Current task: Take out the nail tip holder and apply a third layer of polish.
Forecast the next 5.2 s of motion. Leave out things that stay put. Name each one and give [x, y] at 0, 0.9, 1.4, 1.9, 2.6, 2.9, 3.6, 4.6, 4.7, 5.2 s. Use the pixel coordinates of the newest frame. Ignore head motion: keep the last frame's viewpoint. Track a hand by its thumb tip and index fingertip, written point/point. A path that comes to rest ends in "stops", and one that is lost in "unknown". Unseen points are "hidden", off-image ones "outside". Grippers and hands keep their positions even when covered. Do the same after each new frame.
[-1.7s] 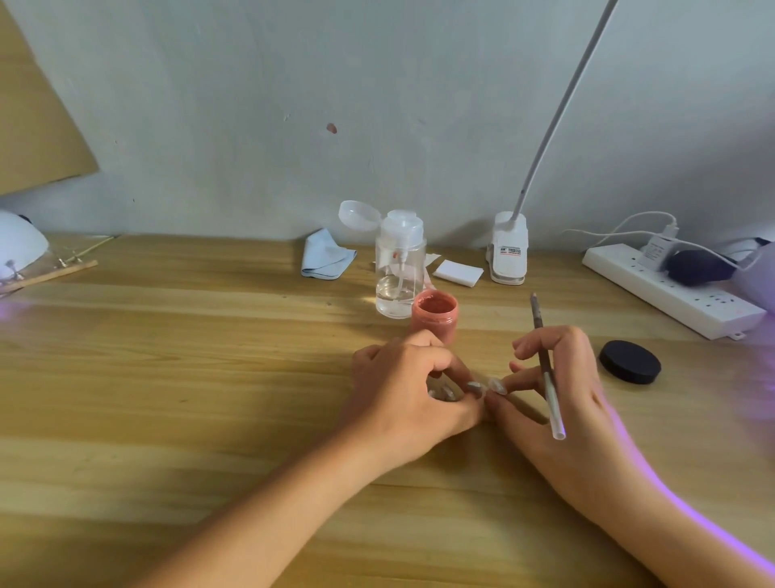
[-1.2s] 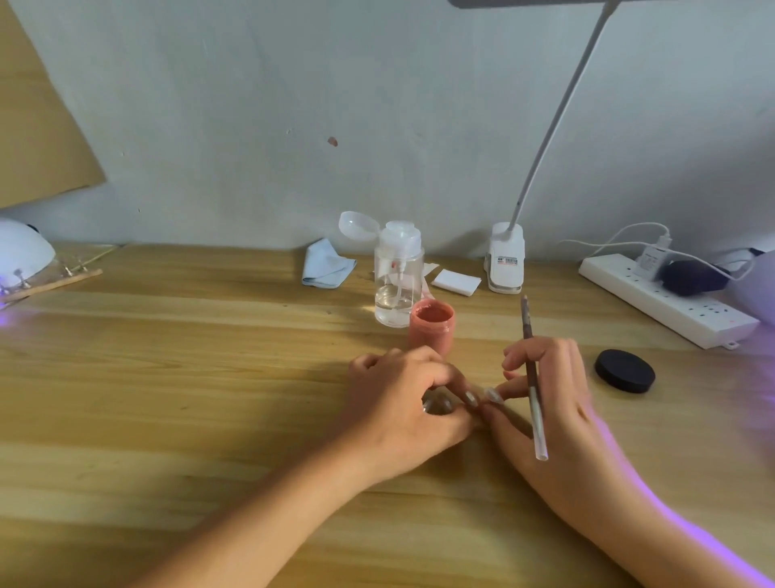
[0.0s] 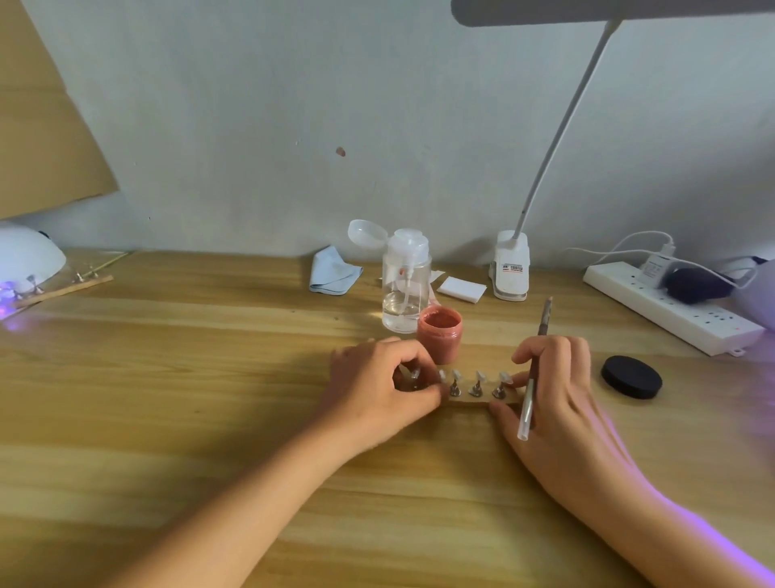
wooden nail tip holder: [463, 390] [455, 391] [456, 389] [458, 389] [445, 373] stops
thin nail brush: [535, 367] [508, 265] [479, 294] [532, 308] [525, 415] [512, 410] [516, 420] [522, 419] [534, 413] [527, 413]
left hand: [453, 387]/[438, 386] [414, 387]/[422, 376] [419, 385]/[417, 383] [418, 384]/[414, 381] [420, 386]/[413, 368] stops
right hand: [493, 404]/[515, 362] [493, 257]/[492, 269] [461, 283]/[473, 294] [503, 290]/[480, 293] [462, 384]/[459, 377] [453, 386]/[457, 383] [457, 393]/[457, 386] [464, 389]/[467, 386] [466, 372]/[464, 364] [454, 394]/[465, 390]

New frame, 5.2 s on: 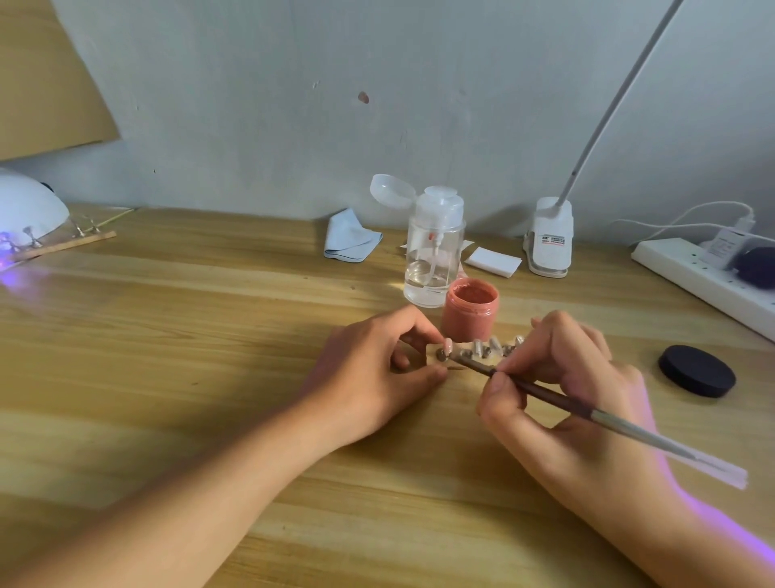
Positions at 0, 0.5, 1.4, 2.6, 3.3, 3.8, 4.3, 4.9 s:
wooden nail tip holder: [480, 353] [478, 352] [486, 354] [480, 352] [479, 354] [480, 353] [488, 346] [494, 347]
thin nail brush: [591, 413] [583, 411] [536, 265] [573, 430] [578, 437] [586, 434] [579, 425] [616, 450]
left hand: [449, 371]/[441, 351] [449, 370]/[441, 350] [445, 370]/[440, 350] [448, 370]/[453, 343] [448, 371]/[451, 352] [449, 371]/[453, 352] [456, 362]/[456, 334] [458, 365]/[463, 336]
right hand: [497, 384]/[509, 380] [494, 385]/[506, 379] [512, 268]/[514, 274] [503, 395]/[503, 382] [504, 397]/[503, 389] [514, 396]/[512, 385] [511, 363]/[494, 343] [523, 381]/[523, 368]

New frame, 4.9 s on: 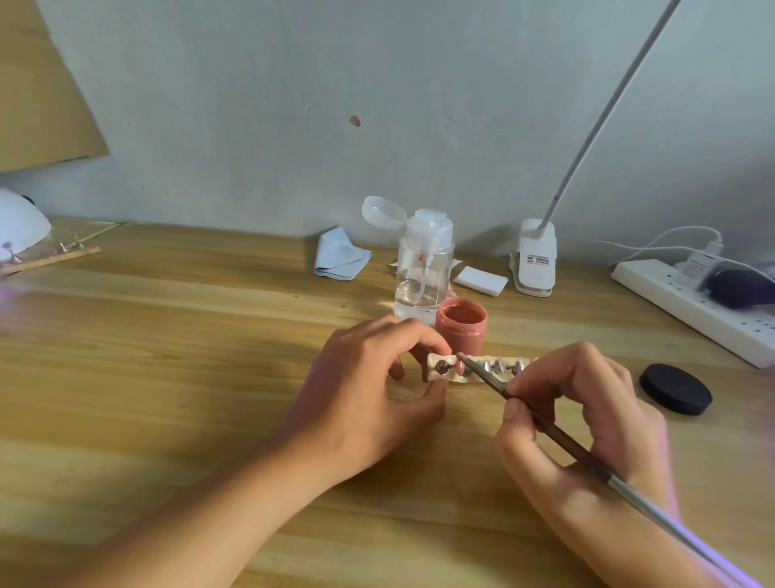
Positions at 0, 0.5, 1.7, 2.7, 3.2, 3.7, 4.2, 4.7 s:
wooden nail tip holder: [484, 369] [484, 368] [484, 369] [476, 374] [476, 374] [462, 379] [463, 387] [462, 392]
thin nail brush: [603, 472] [611, 477] [622, 479] [616, 441] [615, 438] [612, 431] [551, 396] [541, 401]
left hand: [450, 387]/[453, 357] [445, 385]/[453, 358] [447, 388]/[452, 358] [452, 396]/[451, 375] [449, 396]/[449, 374] [433, 401]/[426, 385] [456, 401]/[449, 377] [455, 396]/[446, 390]
right hand: [513, 404]/[513, 391] [523, 420]/[521, 412] [532, 416]/[522, 410] [517, 396]/[532, 393] [521, 391]/[530, 386] [539, 361]/[539, 355] [502, 396]/[531, 345] [495, 403]/[519, 353]

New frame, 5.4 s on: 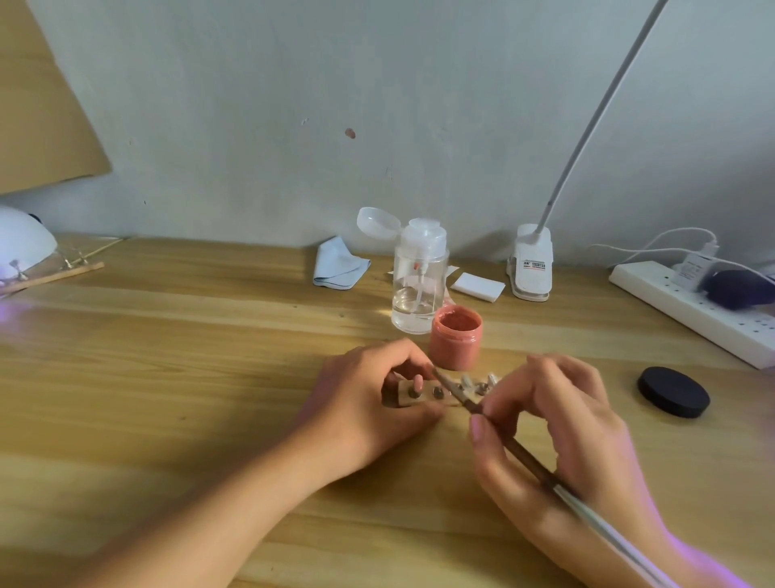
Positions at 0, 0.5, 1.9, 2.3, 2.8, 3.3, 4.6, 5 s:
thin nail brush: [551, 483] [537, 481] [539, 480] [598, 356] [510, 298] [575, 429] [598, 383] [586, 475]
right hand: [477, 424]/[490, 419] [468, 428]/[488, 432] [472, 432]/[492, 436] [531, 339]/[525, 325] [484, 301]/[484, 323] [501, 398]/[505, 388] [566, 353]/[540, 333] [491, 419]/[500, 408]

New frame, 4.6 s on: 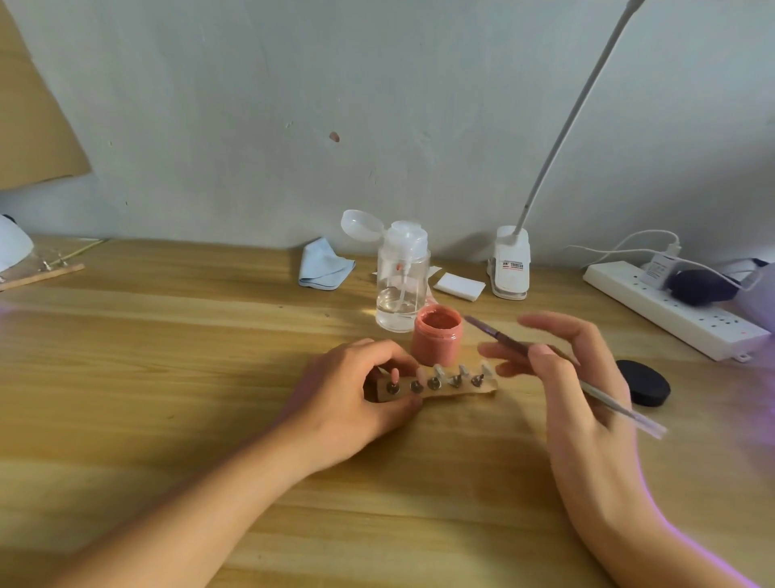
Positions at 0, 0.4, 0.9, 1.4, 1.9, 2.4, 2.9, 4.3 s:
thin nail brush: [564, 375] [552, 458] [530, 445] [529, 439] [537, 440] [550, 444] [530, 330] [531, 421]
right hand: [536, 348]/[513, 329] [467, 410]/[475, 400] [457, 414]/[468, 405] [452, 408]/[467, 400] [459, 410]/[476, 406] [463, 408]/[475, 391] [481, 319]/[474, 318] [458, 389]/[478, 400]

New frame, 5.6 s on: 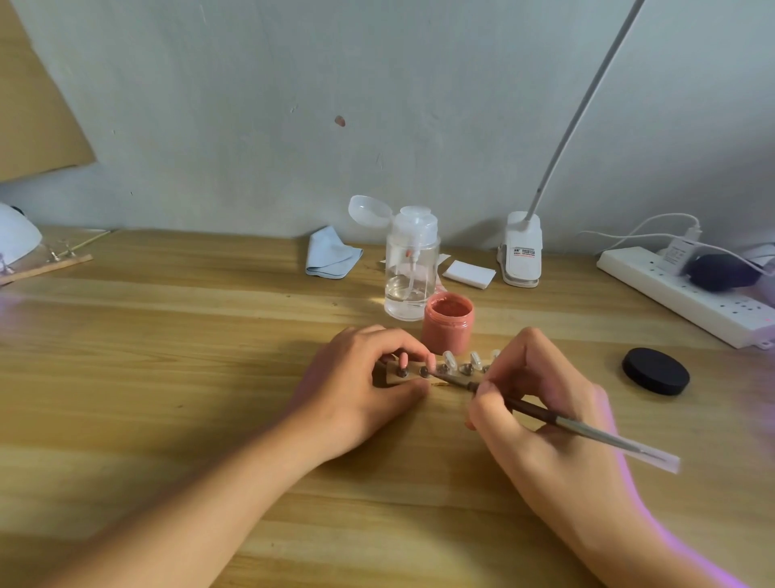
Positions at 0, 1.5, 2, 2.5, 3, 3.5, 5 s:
wooden nail tip holder: [443, 371] [443, 371] [452, 363] [459, 361] [457, 361] [454, 361] [443, 373]
thin nail brush: [552, 417] [521, 285] [591, 341] [594, 464] [612, 470] [616, 465] [561, 432]
left hand: [430, 386]/[437, 370] [428, 385]/[433, 368] [442, 379]/[441, 347] [441, 377]/[444, 344] [440, 372]/[443, 342] [437, 374]/[442, 344] [433, 390]/[440, 380]
right hand: [478, 393]/[496, 398] [491, 282]/[492, 288] [545, 311]/[528, 302] [518, 419]/[519, 395] [535, 422]/[531, 409] [538, 410]/[536, 399] [482, 401]/[494, 400]

